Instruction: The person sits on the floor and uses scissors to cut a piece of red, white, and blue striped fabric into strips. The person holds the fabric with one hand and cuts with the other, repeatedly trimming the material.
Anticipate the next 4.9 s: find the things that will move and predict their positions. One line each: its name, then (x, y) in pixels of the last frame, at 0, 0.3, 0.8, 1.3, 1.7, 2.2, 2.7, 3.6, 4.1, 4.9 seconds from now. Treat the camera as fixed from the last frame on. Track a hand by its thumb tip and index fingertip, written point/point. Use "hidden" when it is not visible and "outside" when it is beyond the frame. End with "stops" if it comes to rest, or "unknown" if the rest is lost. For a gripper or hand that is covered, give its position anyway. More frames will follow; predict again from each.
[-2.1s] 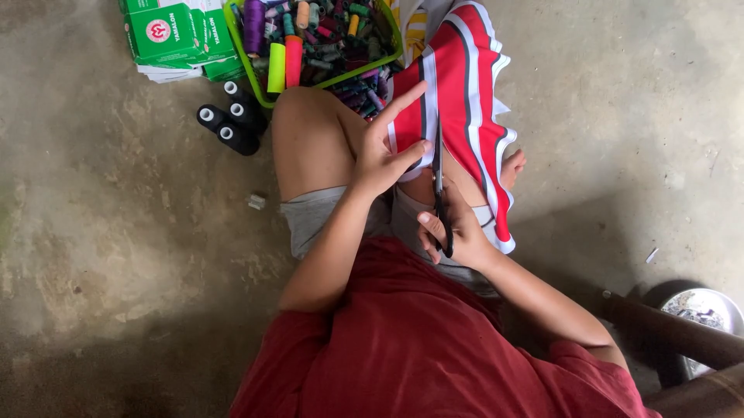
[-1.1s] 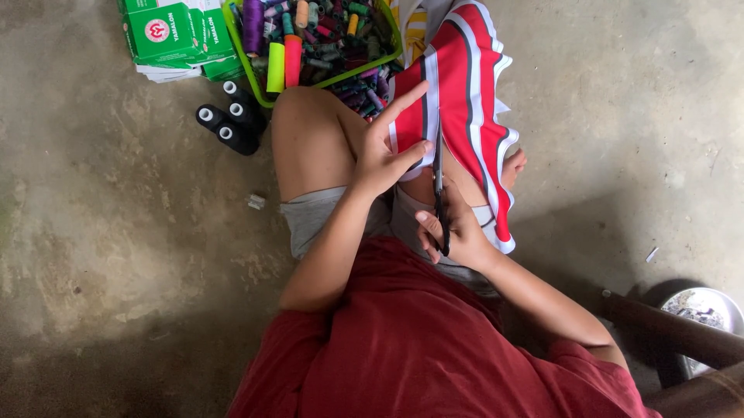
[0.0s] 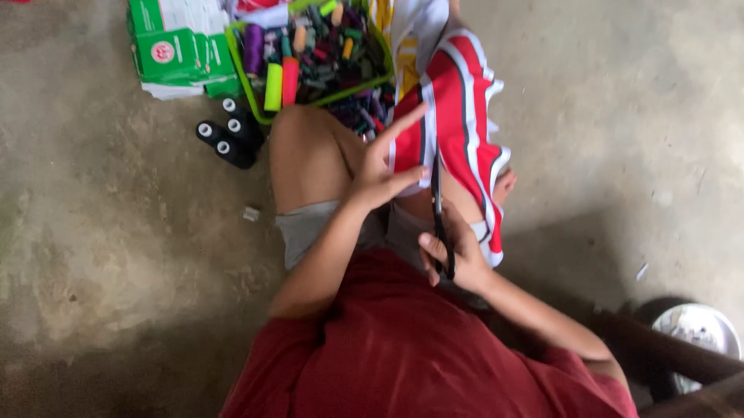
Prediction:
black scissors: (438, 209) (441, 201) (443, 197) (440, 196) (440, 192) (441, 192) (439, 192) (439, 192) (438, 193) (435, 220)
left hand: (430, 170)/(427, 106) (433, 171)/(429, 107) (429, 151)/(425, 110) (432, 153)/(425, 111) (431, 153)/(424, 111) (431, 153)/(424, 110) (431, 153)/(424, 109) (431, 153)/(423, 109) (432, 154)/(425, 111) (432, 142)/(438, 117)
right hand: (423, 235)/(423, 197) (425, 230)/(425, 188) (427, 227)/(424, 183) (426, 225)/(422, 180) (425, 221)/(423, 176) (425, 220)/(425, 176) (424, 221)/(426, 176) (422, 222)/(426, 177) (420, 223)/(424, 178) (426, 246)/(420, 203)

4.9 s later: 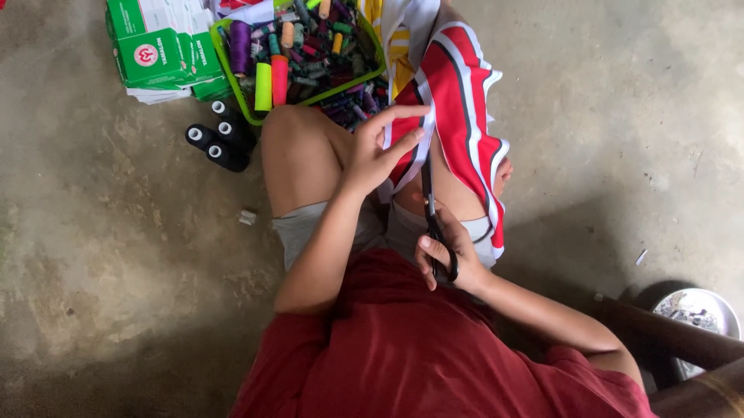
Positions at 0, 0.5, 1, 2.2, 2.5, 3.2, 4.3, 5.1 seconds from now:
black scissors: (431, 211) (438, 203) (439, 220) (476, 190) (474, 188) (470, 186) (468, 183) (468, 179)
left hand: (426, 132)/(431, 107) (429, 133)/(429, 89) (438, 127)/(440, 100) (395, 166)/(394, 177) (375, 142)/(375, 175) (409, 142)/(400, 134) (411, 151)/(392, 117) (407, 136)/(402, 141)
right hand: (422, 238)/(416, 195) (429, 239)/(422, 192) (424, 256)/(425, 203) (443, 228)/(465, 175) (441, 224)/(463, 172) (439, 221)/(461, 167) (440, 217)/(459, 166) (438, 216)/(455, 163)

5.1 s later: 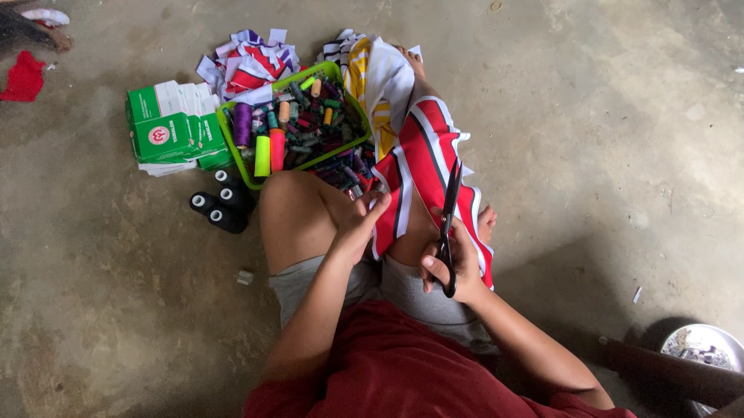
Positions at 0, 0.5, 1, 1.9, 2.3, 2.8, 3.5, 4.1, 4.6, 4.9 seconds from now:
black scissors: (448, 224) (447, 223) (448, 213) (517, 95) (508, 165) (544, 89) (490, 208) (499, 220) (434, 236) (434, 232)
red and white striped fabric: (423, 172) (427, 171) (425, 166) (429, 135) (435, 170) (428, 123) (433, 176) (427, 167) (420, 165) (421, 166)
left hand: (391, 190)/(388, 195) (409, 195)/(403, 188) (419, 191)/(422, 183) (419, 140)/(414, 96) (420, 219)/(433, 177) (422, 125)/(422, 77) (414, 198)/(426, 177) (416, 177)/(421, 143) (414, 172)/(414, 135) (418, 176)/(421, 147)
right hand: (425, 260)/(435, 210) (426, 259)/(434, 209) (446, 245)/(432, 199) (487, 131)/(513, 94) (490, 213)/(507, 159) (501, 130)/(534, 78) (467, 242)/(484, 194) (482, 254)/(479, 219) (432, 277)/(419, 237) (427, 272)/(417, 229)

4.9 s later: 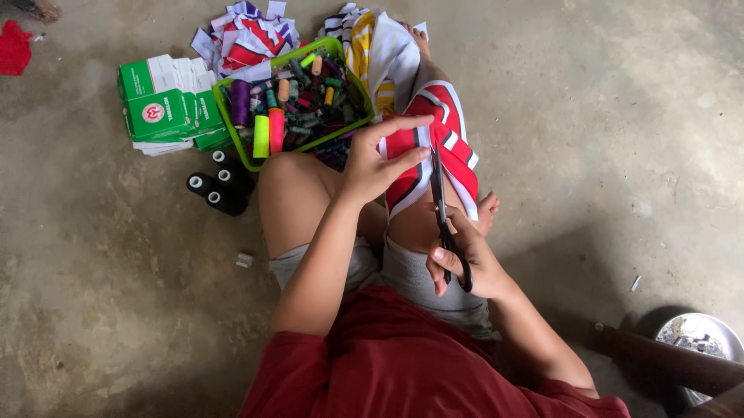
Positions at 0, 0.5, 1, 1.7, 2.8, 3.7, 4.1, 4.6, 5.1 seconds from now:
black scissors: (442, 211) (442, 210) (443, 209) (444, 210) (440, 215) (522, 153) (512, 203) (505, 137) (514, 106)
red and white striped fabric: (432, 142) (435, 146) (435, 147) (434, 148) (432, 150) (429, 146) (448, 165) (438, 177) (433, 135)
left hand: (429, 152)/(434, 121) (437, 170)/(440, 118) (438, 180)/(442, 117) (440, 184)/(440, 116) (432, 167)/(442, 140) (416, 167)/(415, 133) (442, 188)/(452, 137) (420, 204)/(426, 152) (415, 147)/(414, 98)
right hand: (434, 252)/(424, 208) (431, 252)/(425, 202) (430, 254)/(426, 199) (431, 251)/(429, 201) (428, 258)/(422, 205) (486, 177)/(519, 140) (502, 253)/(498, 194) (464, 163)/(502, 128) (473, 140)/(511, 98)

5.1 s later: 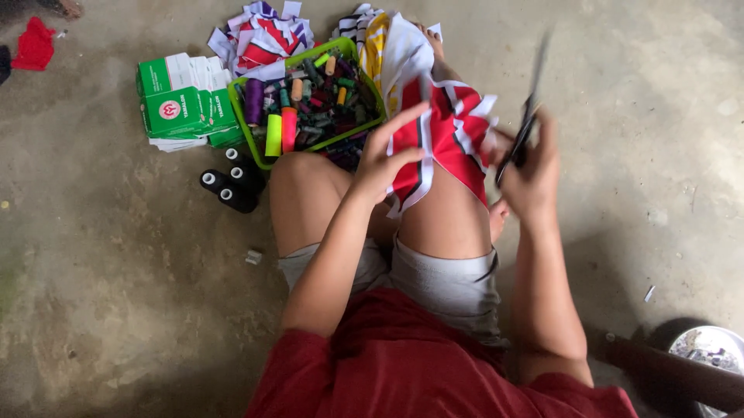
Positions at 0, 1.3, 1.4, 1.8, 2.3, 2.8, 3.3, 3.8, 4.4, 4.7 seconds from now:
black scissors: (528, 114) (525, 162) (525, 170) (534, 115) (467, 59) (515, 90) (531, 166) (550, 187) (519, 188) (478, 190)
red and white striped fabric: (444, 139) (451, 185) (448, 184) (449, 185) (454, 185) (452, 176) (457, 183) (455, 181) (454, 174) (449, 170)
left hand: (426, 152)/(426, 102) (423, 200)/(431, 158) (423, 207)/(431, 162) (420, 221)/(430, 172) (428, 212)/(438, 171) (427, 171)/(432, 137) (436, 187)/(445, 158) (436, 193)/(444, 168) (438, 193)/(445, 175) (437, 195)/(446, 175)
right hand: (484, 146)/(525, 105) (485, 192)/(517, 154) (491, 205)/(513, 161) (502, 141)/(529, 108) (454, 102)/(465, 58) (506, 134)/(510, 101) (498, 203)/(521, 162) (520, 227)/(553, 180) (497, 227)/(511, 174) (463, 232)/(473, 184)

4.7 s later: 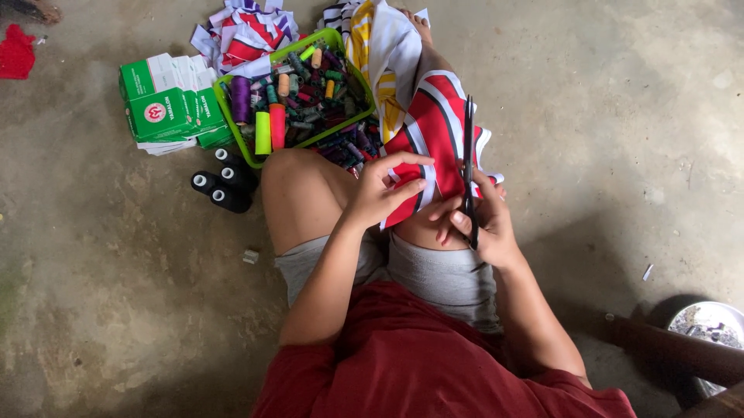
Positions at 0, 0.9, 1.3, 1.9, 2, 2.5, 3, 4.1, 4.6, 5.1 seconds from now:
black scissors: (468, 172) (464, 177) (463, 176) (474, 202) (472, 208) (451, 213) (451, 211) (437, 200) (440, 208) (506, 223)
red and white striped fabric: (437, 153) (439, 138) (438, 139) (434, 134) (432, 134) (435, 139) stops
left hand: (427, 179)/(434, 159) (422, 180)/(435, 163) (428, 179)/(437, 163) (432, 150)/(432, 119) (429, 147)/(430, 107) (429, 153)/(426, 106) (424, 163)/(426, 116) (417, 148)/(413, 114) (415, 141)/(422, 125) (430, 156)/(428, 120)
right hand: (456, 215)/(463, 166) (450, 223)/(458, 164) (449, 222)/(457, 165) (476, 246)/(458, 192) (475, 250)/(455, 200) (455, 253)/(432, 219) (455, 251)/(434, 213) (443, 238)/(420, 195) (450, 246)/(422, 209) (520, 302)/(481, 225)

